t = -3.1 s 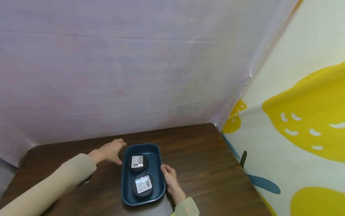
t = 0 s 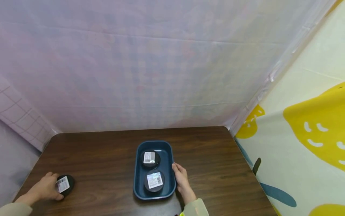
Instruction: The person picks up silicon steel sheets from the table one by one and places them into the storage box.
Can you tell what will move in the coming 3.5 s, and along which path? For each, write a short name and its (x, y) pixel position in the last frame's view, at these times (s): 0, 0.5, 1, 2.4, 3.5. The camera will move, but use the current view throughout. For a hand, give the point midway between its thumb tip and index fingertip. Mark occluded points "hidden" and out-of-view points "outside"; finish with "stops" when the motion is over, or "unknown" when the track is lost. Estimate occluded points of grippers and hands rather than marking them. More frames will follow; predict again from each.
black round silicon steel sheet with white label: (64, 185) (67, 176) (76, 163) (104, 144) hidden
left hand: (60, 186) (63, 176) (73, 164) (103, 145) unknown

